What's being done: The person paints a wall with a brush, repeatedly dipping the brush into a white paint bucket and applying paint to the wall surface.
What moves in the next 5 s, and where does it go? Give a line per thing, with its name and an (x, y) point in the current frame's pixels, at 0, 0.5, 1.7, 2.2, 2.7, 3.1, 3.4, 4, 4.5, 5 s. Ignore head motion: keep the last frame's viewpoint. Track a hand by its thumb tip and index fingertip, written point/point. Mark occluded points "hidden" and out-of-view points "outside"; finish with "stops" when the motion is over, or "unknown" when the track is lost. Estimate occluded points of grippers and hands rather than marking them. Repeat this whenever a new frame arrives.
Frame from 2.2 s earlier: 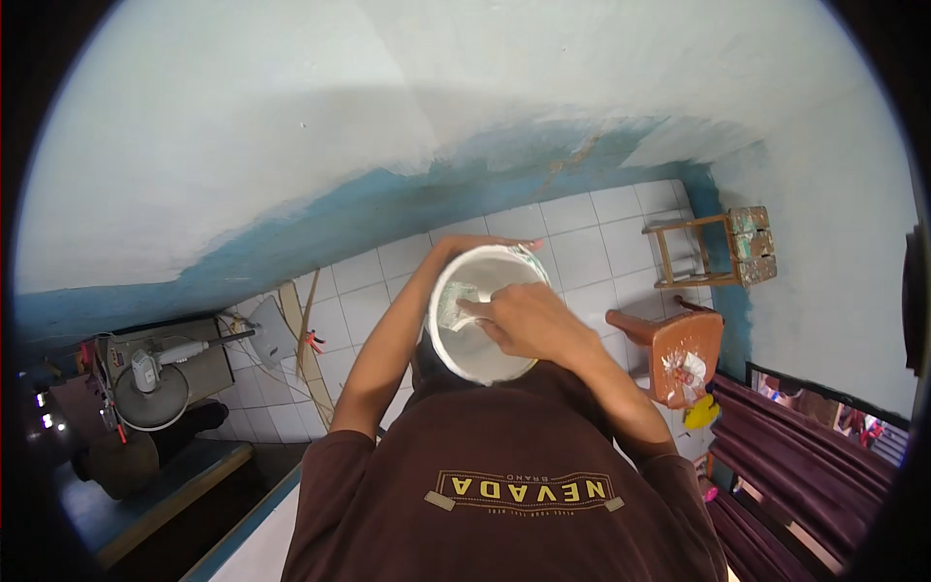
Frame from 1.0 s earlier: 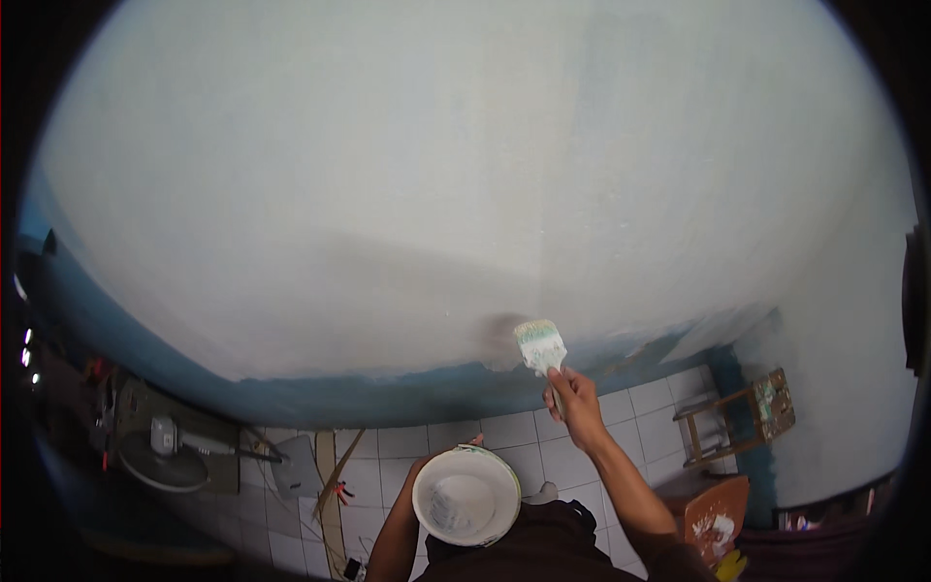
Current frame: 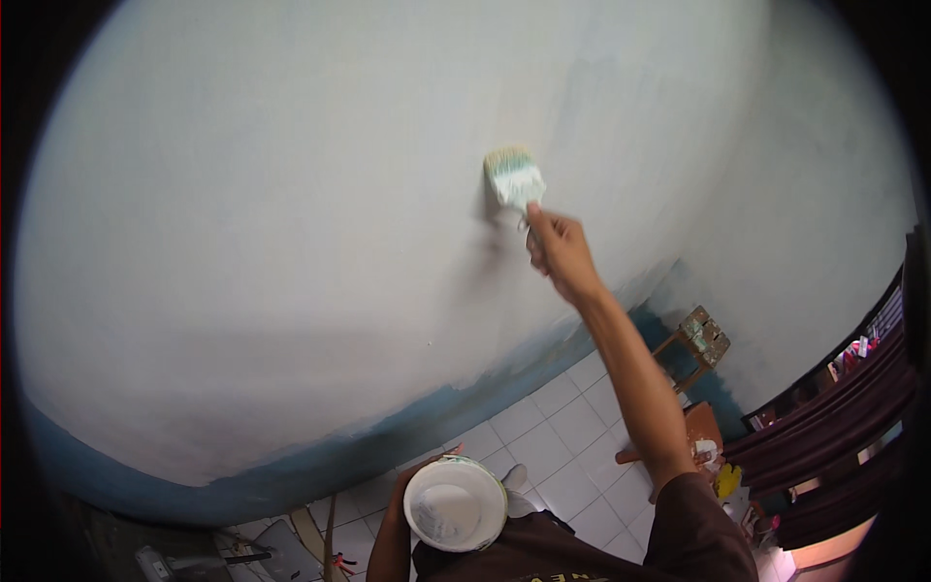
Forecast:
paintbrush: (519, 186) (537, 264) (592, 144) (524, 322) (583, 143) (525, 313) (543, 272) (531, 303) (578, 179) (518, 322)
right hand: (536, 204)/(528, 238) (542, 271)/(542, 288) (604, 164)/(598, 199) (532, 327)/(531, 350) (588, 175)/(582, 210) (533, 322)/(527, 343) (552, 279)/(550, 299) (540, 313)/(528, 337) (585, 210)/(574, 235) (531, 351)/(532, 316)

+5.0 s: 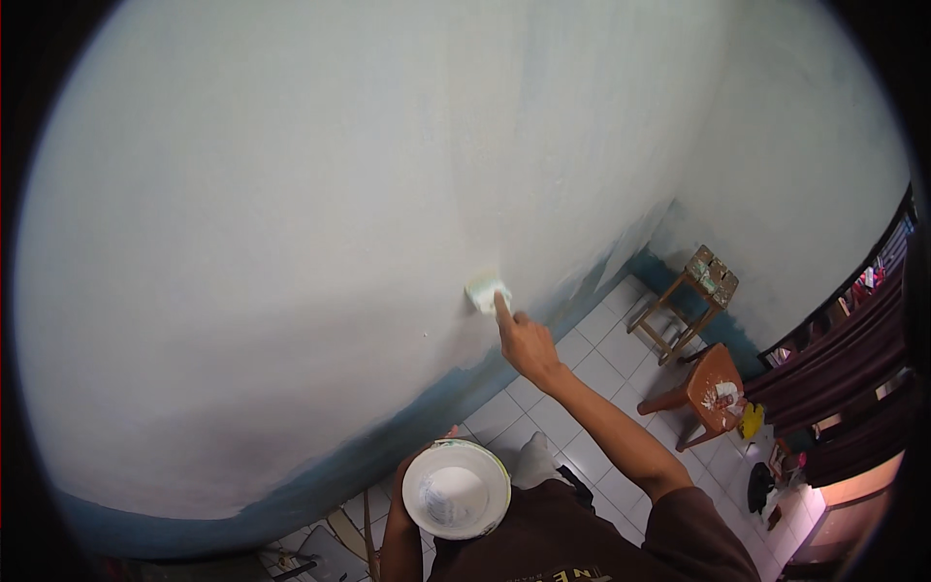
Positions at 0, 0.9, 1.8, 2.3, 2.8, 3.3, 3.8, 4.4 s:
white paint bucket: (455, 489) (458, 488) (464, 489) (506, 476) (541, 476) (559, 483) (587, 477) (572, 482)
paintbrush: (492, 297) (507, 268) (489, 276) (446, 16) (478, 292) (599, 427) (587, 484) (585, 489)
left hand: (444, 461)/(455, 443) (440, 453)/(453, 444) (447, 465)/(455, 444) (482, 448)/(490, 430) (507, 428)/(525, 442) (539, 436)/(554, 445) (572, 427)/(582, 424) (569, 433)/(578, 430)
right hand: (511, 325)/(504, 289) (520, 300)/(509, 268) (501, 306)/(492, 277) (466, 85)/(449, 32) (491, 316)/(477, 290) (624, 413)/(602, 410) (607, 480)/(588, 486) (605, 482)/(587, 494)

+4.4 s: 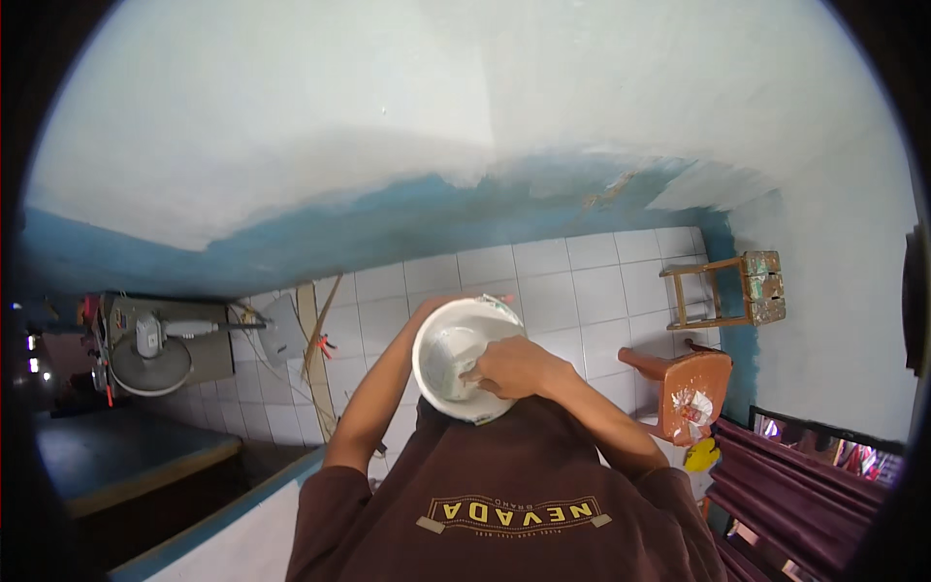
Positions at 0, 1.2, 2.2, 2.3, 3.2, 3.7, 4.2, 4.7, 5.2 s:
white paint bucket: (468, 358) (410, 305) (342, 278) (340, 281) (361, 270) (402, 301) (400, 294) (398, 293) (404, 307)
paintbrush: (465, 372) (484, 226) (484, 175) (486, 159) (480, 163) (463, 52) (487, 142) (470, 94) (461, 54)
left hand: (496, 306)/(512, 311) (413, 259)/(433, 249) (358, 228)/(373, 228) (363, 222)/(376, 230) (382, 210)/(385, 229) (412, 247)/(425, 257) (413, 229)/(415, 245) (410, 228)/(418, 246) (411, 260)/(427, 255)
right hand: (489, 380)/(465, 379) (501, 249)/(495, 266) (495, 162)/(488, 186) (492, 161)/(490, 186) (480, 163)/(473, 188) (465, 70)/(465, 101) (493, 147)/(485, 171) (472, 107)/(467, 129) (461, 66)/(449, 101)

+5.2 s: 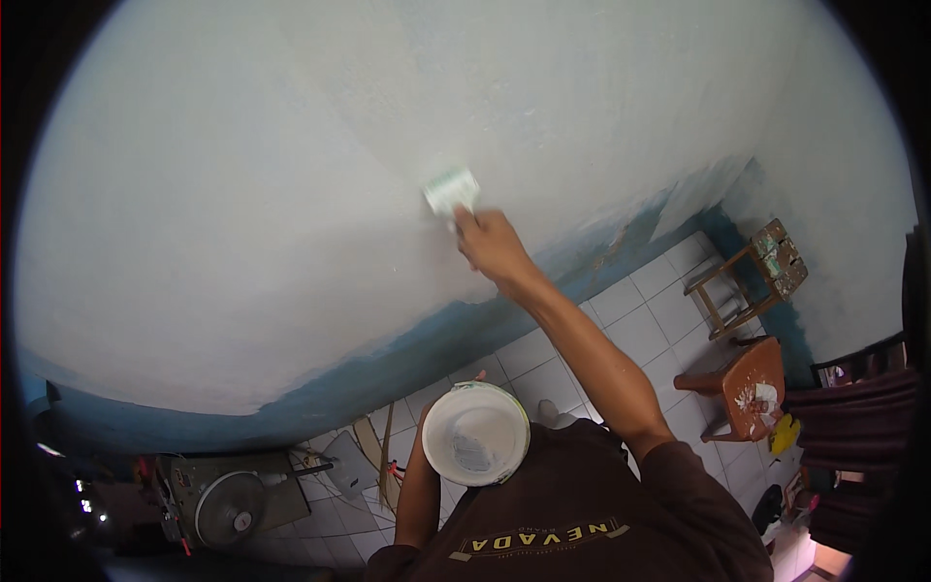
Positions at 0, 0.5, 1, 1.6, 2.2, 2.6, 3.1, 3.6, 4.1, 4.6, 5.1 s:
paintbrush: (454, 196) (485, 261) (438, 96) (501, 276) (453, 194) (500, 282) (471, 226) (458, 204) (506, 289) (437, 175) (511, 303)
left hand: (469, 392)/(480, 381) (463, 406)/(481, 392) (480, 411)/(495, 401) (472, 405)/(487, 390) (473, 406)/(487, 396) (465, 408)/(481, 397) (469, 403)/(487, 392) (470, 409)/(490, 399) (480, 405)/(495, 394) (468, 395)/(489, 388) (469, 385)/(483, 377)
right hand: (458, 209)/(459, 247) (486, 273)/(488, 288) (441, 144)/(456, 190) (505, 275)/(512, 300) (462, 212)/(471, 238) (505, 292)/(505, 300) (488, 264)/(476, 227) (481, 255)/(473, 211) (520, 306)/(511, 282) (466, 227)/(448, 179) (528, 323)/(517, 298)

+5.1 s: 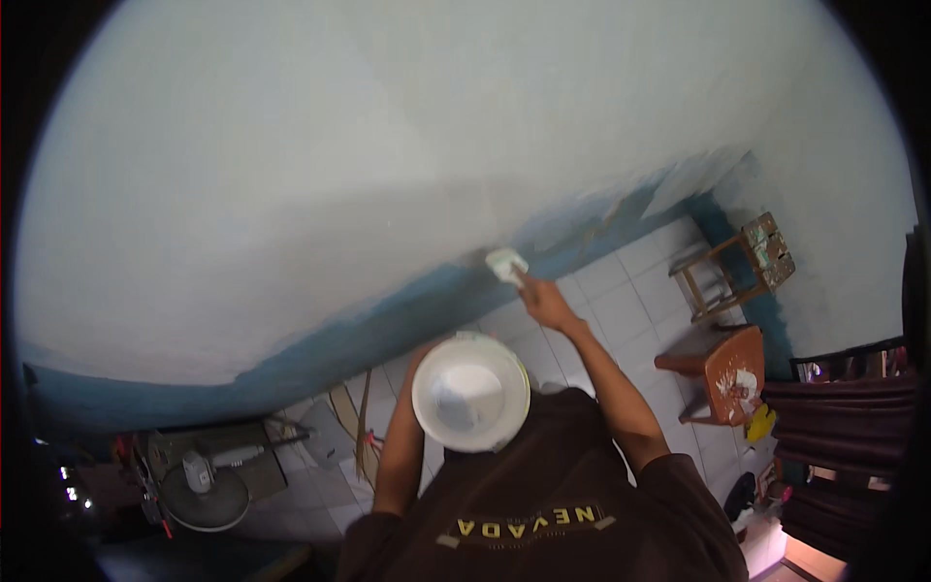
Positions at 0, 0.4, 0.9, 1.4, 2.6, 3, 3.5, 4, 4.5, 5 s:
white paint bucket: (471, 393) (458, 396) (446, 417) (446, 413) (420, 410) (433, 398) (470, 391) (480, 385) (435, 377) (439, 367)
paintbrush: (509, 268) (486, 389) (447, 427) (419, 411) (520, 295) (487, 197) (504, 260) (476, 183) (515, 266) (496, 163)
left hand: (469, 349)/(483, 341) (461, 347)/(477, 340) (446, 357)/(463, 347) (438, 357)/(454, 344) (410, 367)/(433, 353) (419, 354)/(435, 337) (455, 347)/(464, 333) (460, 344)/(473, 329) (421, 332)/(435, 324) (441, 322)/(452, 317)
right hand: (526, 289)/(516, 262) (522, 390)/(486, 374) (472, 435)/(447, 429) (443, 419)/(420, 413) (526, 303)/(520, 317) (493, 208)/(494, 232) (504, 260)/(503, 272) (486, 204)/(478, 232) (512, 263)/(514, 281) (500, 186)/(501, 224)

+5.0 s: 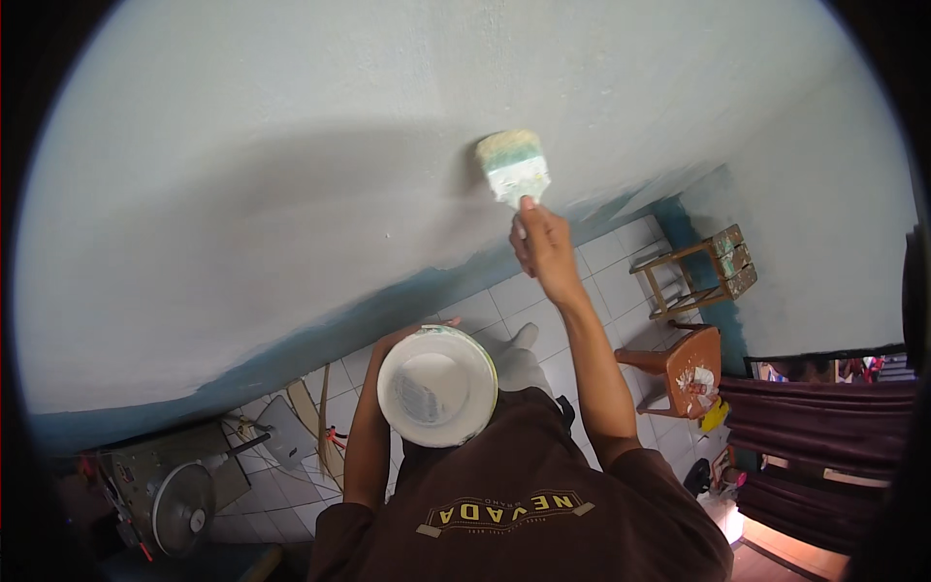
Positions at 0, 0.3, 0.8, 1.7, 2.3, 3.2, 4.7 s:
white paint bucket: (436, 386) (433, 378) (432, 381) (431, 388) (420, 390) (422, 387) (463, 378)
paintbrush: (518, 175) (486, 252) (523, 163) (514, 179) (488, 240) (489, 248) (441, 393)
left hand: (438, 338)/(446, 331) (431, 333)/(442, 323) (430, 342)/(441, 332) (426, 340)/(439, 331) (414, 348)/(426, 337) (419, 339)/(428, 332) (485, 313)/(483, 307)
right hand: (522, 202)/(516, 241) (491, 259)/(492, 284) (529, 189)/(528, 234) (518, 206)/(511, 240) (496, 245)/(496, 275) (485, 257)/(489, 281) (470, 396)/(463, 397)

